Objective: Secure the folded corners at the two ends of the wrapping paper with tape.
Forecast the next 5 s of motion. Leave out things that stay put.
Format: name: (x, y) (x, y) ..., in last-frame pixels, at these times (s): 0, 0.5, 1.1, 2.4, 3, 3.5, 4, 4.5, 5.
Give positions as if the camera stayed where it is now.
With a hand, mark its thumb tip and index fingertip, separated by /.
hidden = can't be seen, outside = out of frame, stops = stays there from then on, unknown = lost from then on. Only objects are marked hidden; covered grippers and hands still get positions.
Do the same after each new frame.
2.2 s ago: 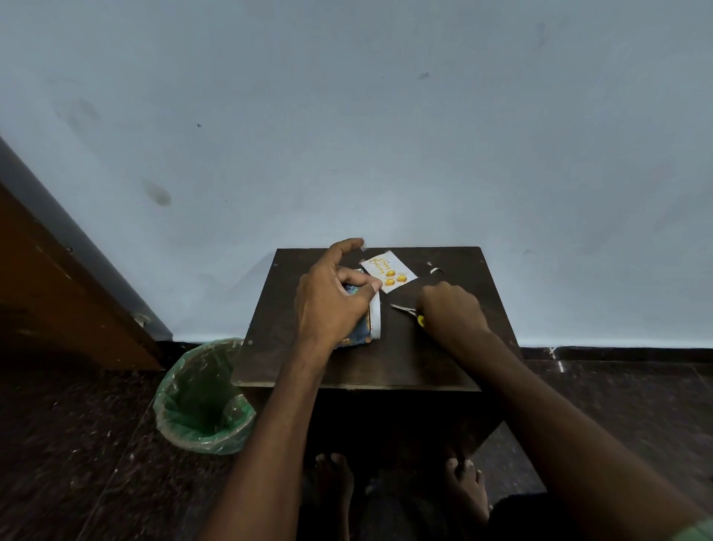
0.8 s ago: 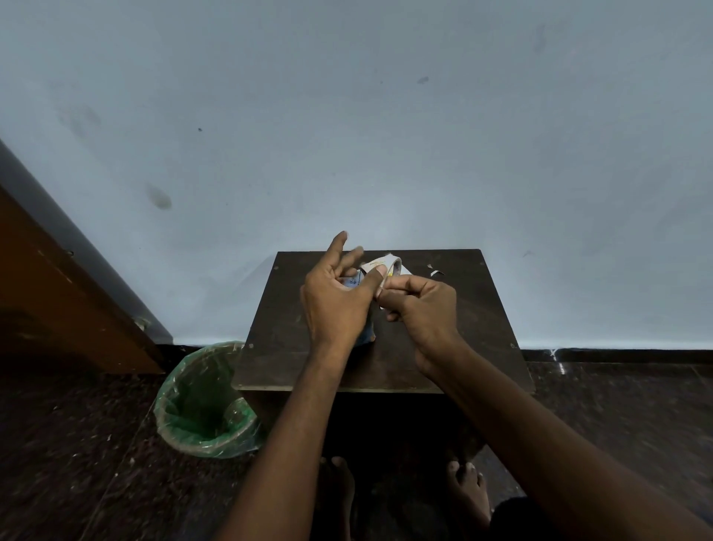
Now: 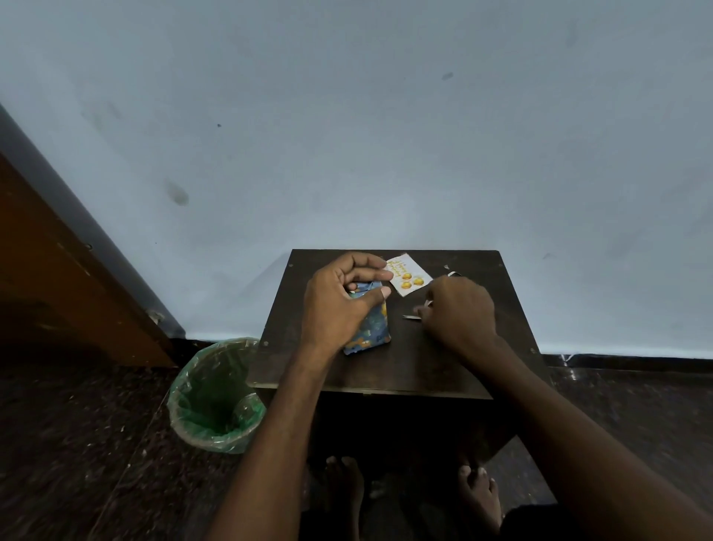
roll of clear tape: (429, 303) (437, 308) (451, 316) stops
left hand: (384, 292)/(379, 269) (388, 289)/(377, 265) (378, 301)/(369, 258) (344, 279)/(357, 284) (359, 279)/(358, 285) (346, 271)/(352, 284) (358, 280)/(353, 295) (355, 279)/(346, 293) (356, 279)/(348, 286)
right hand: (421, 304)/(431, 298) (385, 268)/(383, 277) (373, 282)/(380, 291) (373, 298)/(370, 308) (372, 297)/(368, 303) (376, 313)/(369, 273) (381, 308)/(373, 286) (386, 309)/(366, 294) (385, 311)/(365, 293)

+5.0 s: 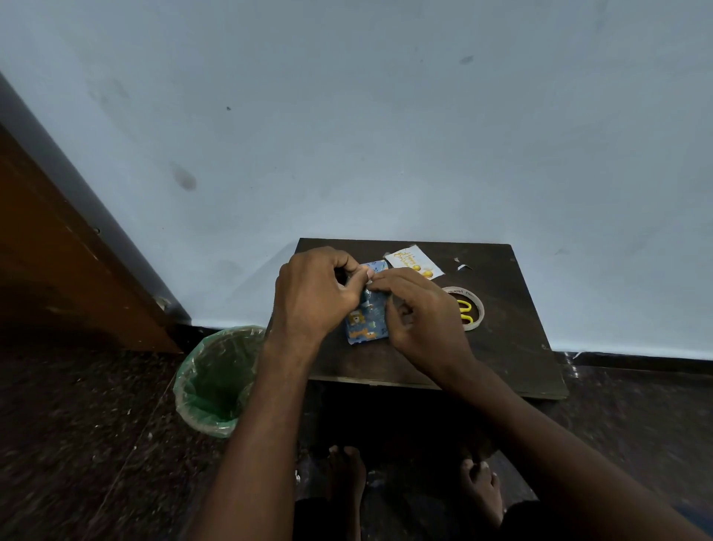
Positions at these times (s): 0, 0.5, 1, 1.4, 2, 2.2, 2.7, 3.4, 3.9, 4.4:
blue gift-wrapped box: (368, 310) (367, 306) (368, 305) (378, 310) (382, 316) (383, 316) (379, 319) (383, 322) (378, 317) (377, 317)
yellow-handled scissors: (462, 311) (462, 311) (462, 311) (462, 311) (462, 311) (441, 300) (413, 283) (421, 339) stops
roll of clear tape: (465, 309) (465, 309) (465, 309) (455, 306) (445, 302) (440, 282) (423, 271) (434, 270) (422, 268) (425, 251)
left hand: (366, 269)/(358, 276) (364, 275)/(355, 261) (350, 261)/(357, 264) (367, 273)/(394, 262) (385, 270)/(406, 251) (392, 266)/(411, 249) (409, 274)/(409, 254) (403, 267)/(413, 248) (404, 268)/(407, 253) (399, 249)/(399, 252)
right hand: (395, 302)/(375, 284) (394, 301)/(380, 283) (385, 304)/(388, 295) (418, 288)/(408, 284) (450, 316)/(449, 313) (450, 300)/(445, 300) (425, 295)/(426, 294) (430, 289)/(432, 289) (425, 279)/(423, 279) (411, 279)/(417, 277)

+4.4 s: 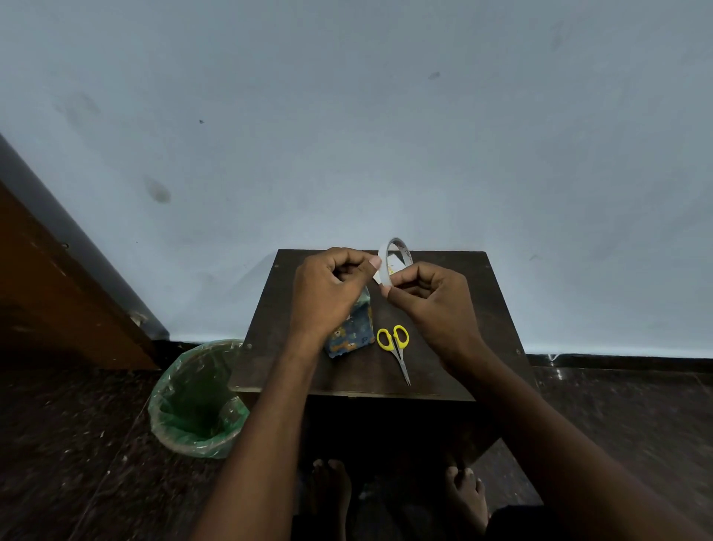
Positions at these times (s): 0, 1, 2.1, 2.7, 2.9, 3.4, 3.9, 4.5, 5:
yellow-handled scissors: (397, 349) (397, 349) (397, 349) (397, 349) (397, 349) (394, 348) (404, 334) (405, 323) (405, 317)
roll of clear tape: (394, 262) (398, 302) (391, 303) (395, 299) (391, 293) (381, 303) (389, 303) stops
left hand: (373, 259)/(374, 262) (385, 271)/(383, 255) (378, 258)/(379, 259) (385, 269)/(382, 253) stops
right hand: (386, 289)/(391, 287) (390, 271)/(388, 276) (381, 274)/(379, 276) (386, 278)/(391, 266) (393, 290)/(393, 268) (391, 337)/(402, 326) (410, 327)/(403, 313) (415, 331)/(397, 324) (400, 325)/(413, 318)

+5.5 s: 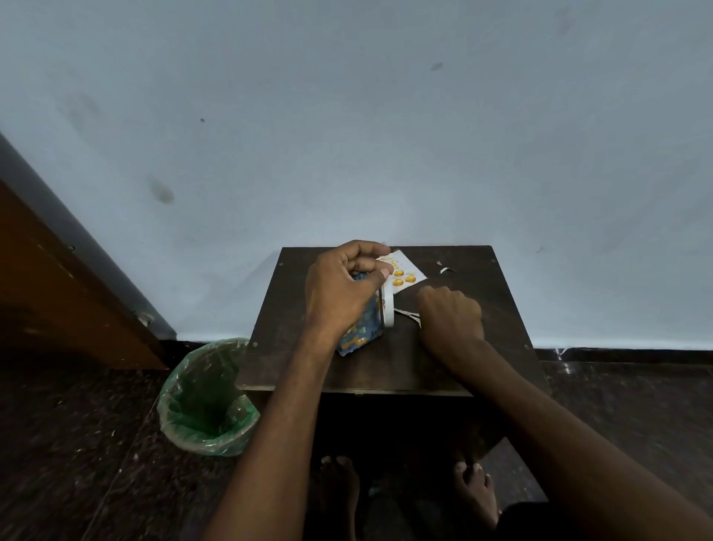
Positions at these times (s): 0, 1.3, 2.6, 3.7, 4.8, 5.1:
yellow-handled scissors: (411, 316) (426, 277) (419, 322) stops
roll of clear tape: (387, 302) (398, 298) (397, 303) (434, 294) (436, 306) (436, 306)
left hand: (386, 269)/(385, 252) (388, 276)/(396, 254) (396, 270)/(382, 233) (369, 271)/(384, 257) (371, 274)/(393, 265) (362, 283)/(383, 251)
right hand: (428, 315)/(427, 302) (427, 292)/(410, 271) (407, 287)/(383, 281) (428, 293)/(421, 286) (387, 262)/(389, 257) (391, 256)/(389, 256)

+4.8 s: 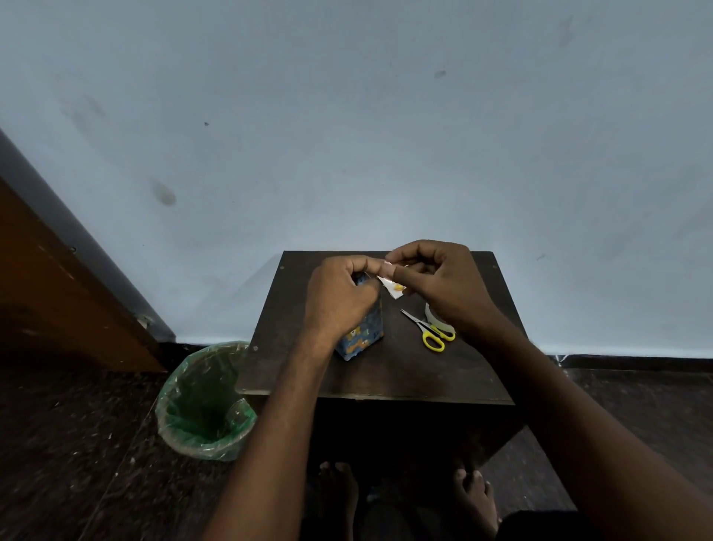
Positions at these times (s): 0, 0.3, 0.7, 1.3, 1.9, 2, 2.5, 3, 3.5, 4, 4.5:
blue gift-wrapped box: (364, 328) (363, 323) (355, 315) (354, 316) (356, 320) (357, 320) (357, 317) (358, 317) (358, 317) (363, 317) (367, 324)
roll of clear tape: (439, 321) (439, 321) (439, 321) (439, 321) (439, 321) (439, 321) (439, 321) (439, 321) (439, 321) (423, 314) (401, 282)
left hand: (372, 279)/(395, 271) (363, 288)/(385, 256) (341, 266)/(351, 247) (345, 289)/(350, 248) (358, 284)/(351, 253) (361, 283)/(350, 253) (360, 291)/(358, 260) (358, 291)/(358, 262) (359, 290)/(359, 262) (354, 270)/(369, 258) (368, 269)/(385, 252)
right hand: (389, 268)/(391, 263) (393, 261)/(391, 261) (376, 273)/(372, 272) (374, 278)/(373, 278) (365, 280)/(372, 280) (366, 279)/(371, 278) (372, 281)/(382, 282) (367, 283)/(373, 291) (381, 293)/(376, 288) (424, 329)/(433, 322) (421, 271)/(414, 281)

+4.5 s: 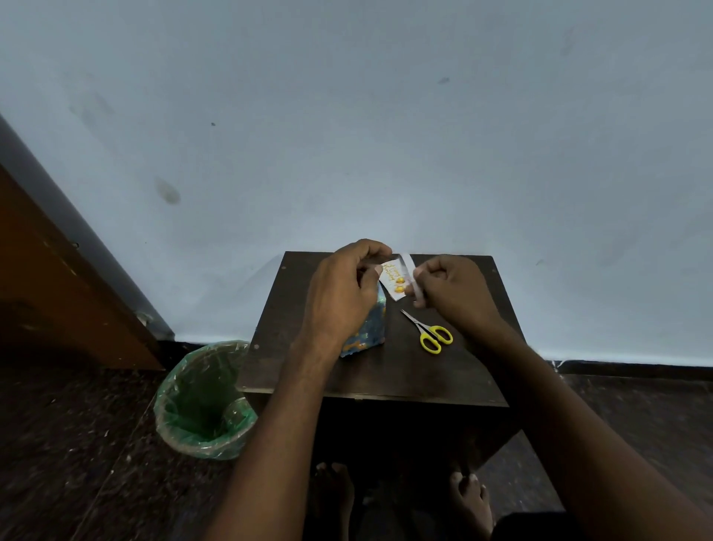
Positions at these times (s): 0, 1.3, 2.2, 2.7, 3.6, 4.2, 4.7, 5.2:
yellow-handled scissors: (428, 331) (428, 331) (428, 331) (428, 331) (428, 331) (429, 328) (439, 294) (429, 280)
roll of clear tape: (410, 278) (406, 260) (407, 288) (402, 292) (400, 283) (397, 296) stops
left hand: (371, 269)/(387, 253) (386, 254)/(384, 255) (395, 257)/(398, 248) (392, 251)/(391, 252) (393, 265)/(389, 245) stops
right hand: (422, 272)/(416, 282) (402, 267)/(406, 267) (407, 258)/(406, 264) (400, 261)/(398, 265) (402, 270)/(396, 261) (438, 336)/(437, 325) (445, 308)/(434, 296) (432, 298)/(417, 277)

